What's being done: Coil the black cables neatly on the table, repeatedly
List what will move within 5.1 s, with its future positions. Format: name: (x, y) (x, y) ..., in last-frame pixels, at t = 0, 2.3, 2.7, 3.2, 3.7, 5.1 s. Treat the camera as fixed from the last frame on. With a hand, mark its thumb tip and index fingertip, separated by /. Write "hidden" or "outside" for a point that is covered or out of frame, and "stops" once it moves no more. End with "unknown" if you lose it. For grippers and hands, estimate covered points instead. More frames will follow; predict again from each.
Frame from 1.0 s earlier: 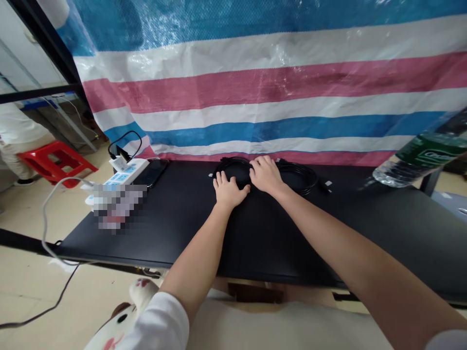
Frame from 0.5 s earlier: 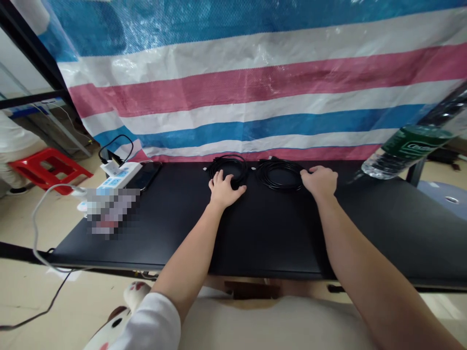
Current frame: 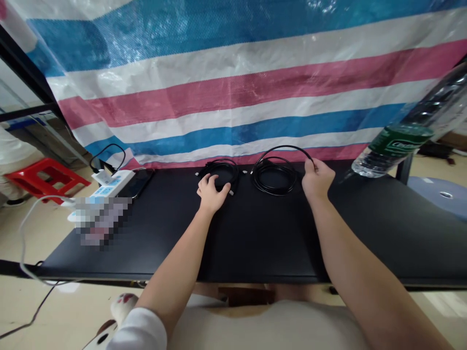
black cable: (281, 163) (249, 172) (233, 164) (239, 163) (232, 157) (241, 161)
right hand: (305, 158)/(299, 162) (365, 154)/(349, 171) (268, 174)/(279, 174) (288, 161)/(290, 175) (256, 178)/(270, 174) (261, 163)/(266, 182)

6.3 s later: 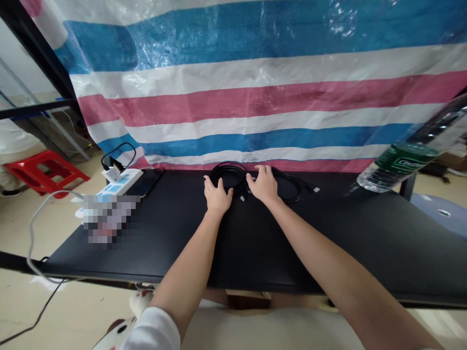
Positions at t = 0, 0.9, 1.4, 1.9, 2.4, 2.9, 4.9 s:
black cable: (286, 187) (286, 187) (283, 186) (284, 185) (283, 181) (280, 183) (270, 171)
left hand: (231, 189)/(220, 178) (234, 192)/(241, 191) (231, 190)/(239, 188) (235, 191)/(242, 187) (242, 190)/(240, 178) (247, 188)/(251, 180) (199, 172)/(201, 174)
right hand: (247, 174)/(251, 169) (291, 186)/(296, 184) (294, 187)/(298, 187) (299, 179)/(296, 184) (297, 167)/(295, 172) (288, 168)/(287, 175) (314, 165)/(316, 173)

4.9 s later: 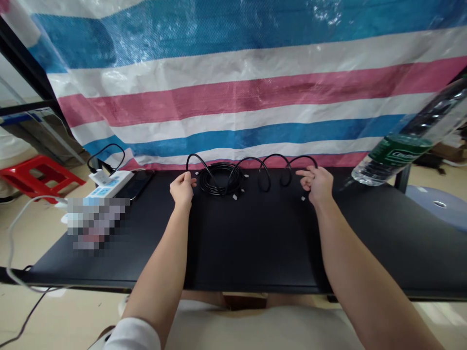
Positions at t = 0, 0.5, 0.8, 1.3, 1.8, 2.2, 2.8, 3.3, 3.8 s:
black cable: (255, 168) (254, 169) (262, 161) (261, 169) (263, 162) (249, 176) (229, 174) (221, 174) (222, 177)
left hand: (189, 172)/(192, 173) (193, 173)/(197, 177) (204, 172)/(206, 179) (223, 177)/(215, 190) (230, 179)/(227, 187) (248, 188)/(246, 193) (215, 172)/(214, 181) (224, 188)/(208, 176) (208, 183)/(201, 176)
right hand: (306, 161)/(308, 169) (299, 157)/(298, 173) (280, 167)/(300, 169) (296, 154)/(294, 173) (270, 169)/(284, 176) (262, 168)/(270, 184) (241, 179)/(241, 182) (229, 171)/(234, 165) (219, 202)/(223, 188)

